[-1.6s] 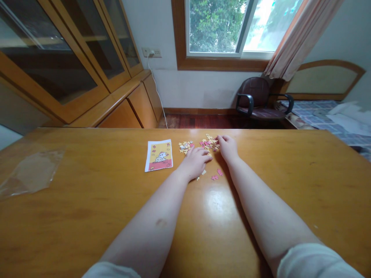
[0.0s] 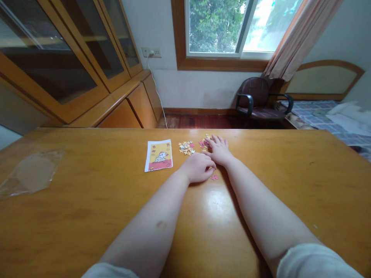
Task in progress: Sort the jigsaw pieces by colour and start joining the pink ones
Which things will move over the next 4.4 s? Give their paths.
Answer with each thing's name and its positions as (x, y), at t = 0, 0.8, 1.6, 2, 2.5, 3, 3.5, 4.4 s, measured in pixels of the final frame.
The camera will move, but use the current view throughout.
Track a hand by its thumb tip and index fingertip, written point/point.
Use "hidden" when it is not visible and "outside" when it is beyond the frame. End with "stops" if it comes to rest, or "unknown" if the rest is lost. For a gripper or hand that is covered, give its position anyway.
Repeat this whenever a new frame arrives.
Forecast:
left hand: (214, 169)/(216, 171) (215, 176)/(214, 175) (202, 156)/(202, 158) (193, 154)/(197, 155) (187, 146)/(192, 145) (184, 144)/(189, 143) stops
right hand: (203, 151)/(205, 139) (202, 151)/(202, 140) (208, 145)/(206, 147) (208, 144)/(207, 146) (194, 171)/(191, 166) (191, 170)/(186, 166) (190, 169)/(190, 168) (197, 156)/(195, 154)

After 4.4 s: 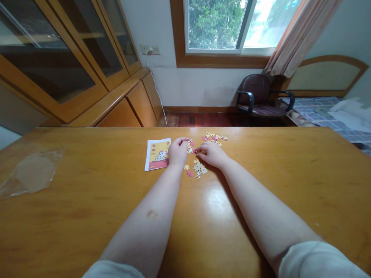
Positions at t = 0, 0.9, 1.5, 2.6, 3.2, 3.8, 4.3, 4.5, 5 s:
pale yellow jigsaw piece: hidden hidden hidden hidden (199, 167) (199, 167) (199, 166) (198, 157) (200, 144)
left hand: (185, 142)/(189, 140) (186, 142)/(189, 140) (185, 142)/(189, 140) (186, 142)/(189, 140) (185, 142)/(189, 140) (185, 142)/(189, 140) (185, 142)/(189, 140) (186, 142)/(190, 140) (198, 144)/(198, 144)
right hand: (197, 154)/(195, 153) (205, 147)/(207, 154) (197, 170)/(196, 163) (215, 144)/(211, 146) (199, 166)/(198, 163) (204, 150)/(203, 151) (201, 168)/(201, 164) (199, 159)/(202, 157) (201, 144)/(203, 142)

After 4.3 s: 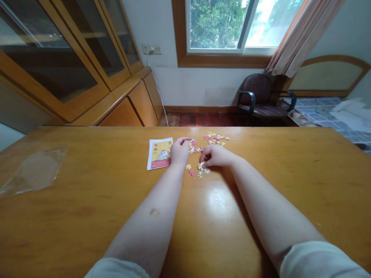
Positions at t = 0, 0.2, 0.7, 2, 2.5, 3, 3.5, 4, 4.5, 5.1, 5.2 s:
white and yellow jigsaw piece: (207, 171) (207, 171) (207, 171) (207, 171) (207, 171) (207, 171) (207, 171) (207, 171) (206, 167) (205, 158) (205, 159)
pale yellow jigsaw piece: (201, 165) (200, 157) (202, 143) (202, 143) (203, 143) (203, 143) (196, 142) (191, 147) hidden hidden hidden
left hand: (187, 142)/(191, 140) (188, 141)/(191, 140) (200, 144)/(200, 143) (201, 144)/(200, 143) (201, 144)/(200, 143) (200, 144)/(200, 144) (197, 144)/(197, 144) (192, 148)/(192, 149) (191, 146)/(192, 146) (203, 158)/(208, 154) (203, 159)/(208, 156)
right hand: (203, 167)/(203, 164) (201, 159)/(204, 156) (203, 144)/(205, 142) (204, 143)/(205, 143) (204, 143)/(205, 142) (204, 143)/(205, 144) (209, 142)/(208, 142) (210, 144)/(210, 145) (202, 164)/(201, 161) (209, 141)/(210, 147) (209, 140)/(210, 147)

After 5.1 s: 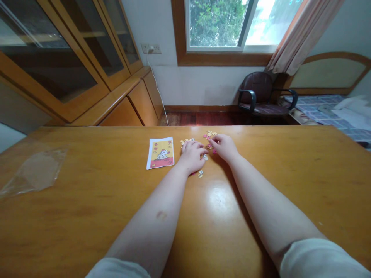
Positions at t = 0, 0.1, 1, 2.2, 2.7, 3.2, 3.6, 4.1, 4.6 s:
yellow jigsaw piece: (190, 167) (190, 167) (190, 167) (190, 167) (190, 167) (190, 167) (199, 162) hidden hidden
white patterned jigsaw piece: (201, 174) (201, 174) (201, 174) (201, 174) (201, 174) (201, 174) (201, 174) (201, 175) (202, 163)
left hand: (203, 157)/(208, 153) (203, 158)/(208, 155) (197, 142)/(198, 141) (187, 141)/(188, 141) (183, 138)/(183, 138) stops
right hand: (210, 140)/(211, 146) (210, 139)/(211, 146) (206, 143)/(208, 147) (217, 143)/(214, 144) (198, 157)/(195, 158) (206, 154)/(209, 161) (200, 164)/(198, 163) (203, 179)/(196, 171) (192, 178)/(189, 176)

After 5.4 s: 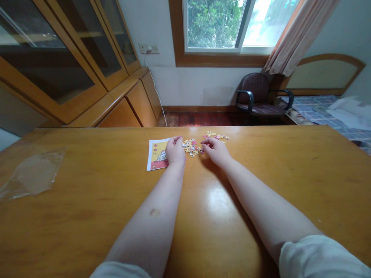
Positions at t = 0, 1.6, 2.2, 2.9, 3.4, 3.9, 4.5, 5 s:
pile of pink and yellow jigsaw pieces: (215, 137) (215, 137) (215, 137) (215, 137) (214, 142) (220, 159) (222, 171) (221, 171)
pink jigsaw piece: hidden (186, 163) (184, 160) (188, 155) stops
left hand: (181, 138)/(181, 137) (176, 138)/(177, 137) (162, 141)/(165, 140) (169, 140)/(171, 140) (170, 139)/(173, 139) (171, 140)/(174, 139) (172, 140)/(175, 139) (177, 140)/(179, 141)
right hand: (202, 146)/(200, 145) (197, 170)/(185, 168) (192, 169)/(185, 162) (202, 149)/(207, 136) (197, 140)/(195, 134) (208, 159)/(203, 151) (218, 139)/(221, 129) (214, 152)/(209, 147)

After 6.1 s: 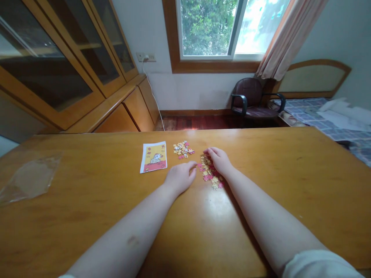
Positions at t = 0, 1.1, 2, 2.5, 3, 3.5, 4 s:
left hand: (195, 170)/(198, 166) (196, 173)/(201, 170) (197, 175)/(205, 170) (207, 185)/(214, 182) (207, 181)/(211, 181) (202, 178)/(208, 175) (203, 181)/(206, 183)
right hand: (208, 149)/(204, 153) (214, 142)/(209, 150) stops

